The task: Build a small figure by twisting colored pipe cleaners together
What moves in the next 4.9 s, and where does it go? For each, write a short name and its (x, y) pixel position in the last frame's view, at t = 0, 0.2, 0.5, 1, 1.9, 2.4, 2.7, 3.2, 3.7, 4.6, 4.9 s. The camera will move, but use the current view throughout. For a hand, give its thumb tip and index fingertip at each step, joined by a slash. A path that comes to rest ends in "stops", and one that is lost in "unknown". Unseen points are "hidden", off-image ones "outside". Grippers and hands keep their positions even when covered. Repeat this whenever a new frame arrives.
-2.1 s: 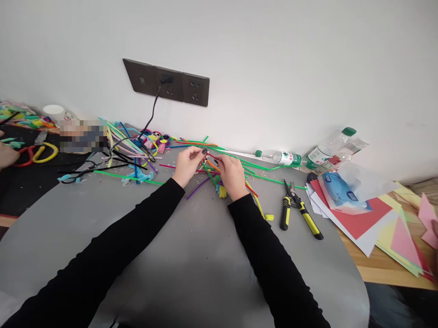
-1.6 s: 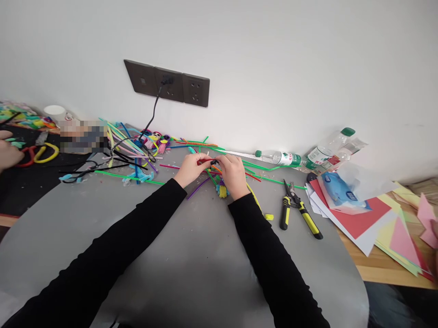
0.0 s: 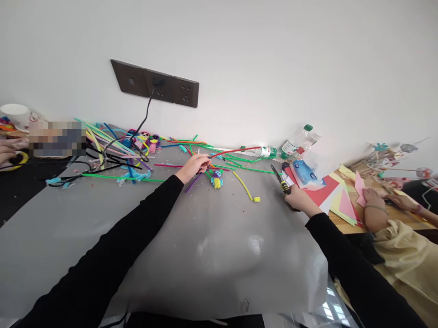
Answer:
red pipe cleaner with coiled end: (222, 152) (224, 153) (226, 157) (226, 160) (223, 157) (222, 152) (220, 155) (207, 145) (193, 149) (195, 152) (206, 169)
black and yellow pliers: (285, 186) (288, 189) (271, 195) (247, 187) (251, 183) (262, 167) (267, 173) stops
left hand: (213, 159)/(205, 165) (214, 161)/(206, 166) (216, 163)/(207, 167) (218, 165)/(209, 169) (218, 163)/(211, 169) (218, 161)/(217, 166) (217, 161)/(212, 169) (215, 155)/(210, 148) (208, 150)/(205, 154) (209, 155)/(207, 158) (213, 160)/(213, 163)
right hand: (287, 202)/(286, 197) (292, 204)/(288, 197) (270, 205)/(263, 196) (238, 186)/(244, 191) (245, 185)/(251, 185) (252, 165)/(251, 160) (226, 145)/(225, 146) (217, 155)/(217, 157) (213, 159)/(212, 159) (214, 161)/(212, 161) (214, 161)/(215, 164)

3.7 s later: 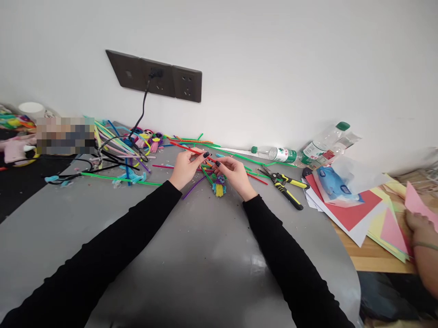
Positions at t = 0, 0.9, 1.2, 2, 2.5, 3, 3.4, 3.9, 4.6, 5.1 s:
red pipe cleaner with coiled end: (192, 150) (195, 154) (207, 174) (203, 171) (210, 179) (205, 177) (190, 148) stops
left hand: (209, 153)/(207, 156) (210, 158)/(210, 161) (214, 164)/(215, 168) (211, 161)/(211, 165) (214, 165)/(214, 170) (212, 163)/(213, 169) (210, 153)/(207, 158) (212, 154)/(206, 159) stops

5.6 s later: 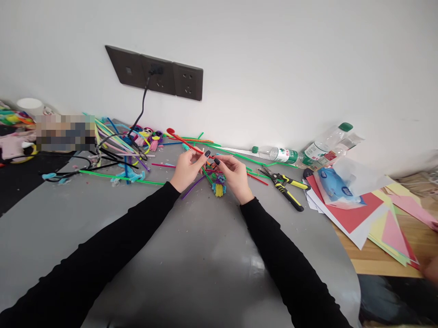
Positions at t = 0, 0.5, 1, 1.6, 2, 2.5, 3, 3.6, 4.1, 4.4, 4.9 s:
red pipe cleaner with coiled end: (192, 147) (194, 147) (195, 147) (206, 148) (198, 144) (212, 153) (199, 143) (219, 149) (215, 147) stops
left hand: (212, 153)/(205, 159) (215, 155)/(206, 160) (214, 157)/(207, 163) (213, 162)/(208, 167) (214, 156)/(207, 163) (208, 163)/(206, 169) (210, 156)/(205, 163) stops
right hand: (215, 160)/(213, 159) (216, 160)/(215, 161) (216, 161)/(215, 164) (219, 164)/(215, 168) (214, 163)/(213, 166) (216, 171)/(217, 176) (214, 166)/(210, 167) (215, 171)/(214, 175) (214, 168)/(212, 170) stops

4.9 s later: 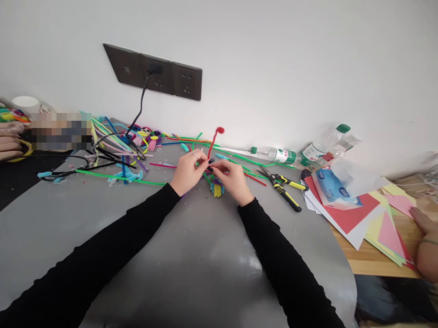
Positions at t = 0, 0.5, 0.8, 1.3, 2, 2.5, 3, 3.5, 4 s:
red pipe cleaner with coiled end: (212, 147) (232, 158) (229, 158) (214, 161) (215, 166) (214, 166) (211, 162) (213, 168) (212, 168)
left hand: (207, 159)/(205, 165) (215, 166)/(214, 170) (214, 161)/(210, 164) (205, 158)/(207, 163) (209, 165)/(209, 168) (210, 164)/(210, 167) (212, 159)/(209, 162) (209, 165)/(212, 168) (208, 166)/(209, 170)
right hand: (212, 167)/(211, 169) (226, 153)/(226, 158) (232, 151)/(230, 153) (217, 163)/(213, 164) (219, 164)/(214, 168) (220, 163)/(214, 169) (216, 165)/(212, 168) stops

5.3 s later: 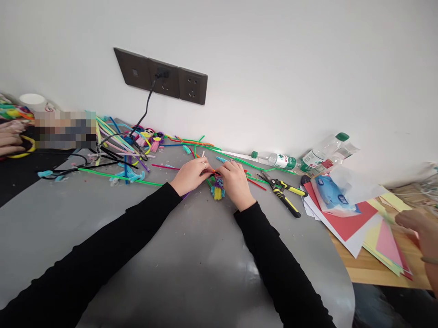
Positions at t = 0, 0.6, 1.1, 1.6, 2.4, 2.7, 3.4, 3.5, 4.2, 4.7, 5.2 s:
left hand: (211, 171)/(212, 174) (210, 163)/(211, 165) (210, 168)/(212, 172) (210, 161)/(210, 163) (210, 164)/(211, 168) (211, 162)/(210, 165) (211, 168)/(213, 171) (211, 166)/(212, 170) (213, 160)/(210, 166) (216, 165)/(212, 166) (214, 164)/(210, 166)

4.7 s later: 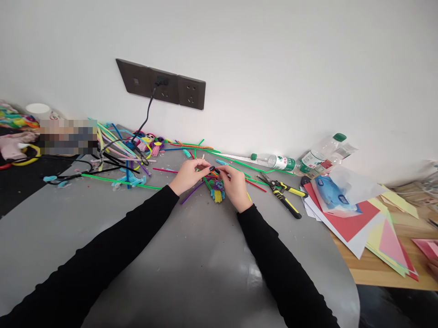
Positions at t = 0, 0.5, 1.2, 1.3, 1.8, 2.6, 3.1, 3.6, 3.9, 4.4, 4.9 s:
red pipe cleaner with coiled end: (214, 169) (214, 169) (213, 162) (213, 161) (212, 161) (217, 168) (219, 164) (219, 163) (217, 160) stops
left hand: (216, 168)/(212, 169) (214, 167)/(210, 169) (209, 158)/(203, 161) (208, 157)/(202, 160) (207, 152)/(205, 164) (217, 168)/(210, 173) (214, 167)/(209, 171) (209, 165)/(205, 166) (209, 161)/(203, 162) stops
right hand: (221, 171)/(213, 171) (222, 171)/(215, 173) (222, 168)/(219, 166) (223, 166)/(221, 166) (226, 161)/(222, 168) (223, 162)/(222, 173) (231, 159)/(228, 168) (232, 160)/(229, 169) (241, 163)/(242, 154) (283, 199)/(286, 186) (287, 200)/(290, 191)

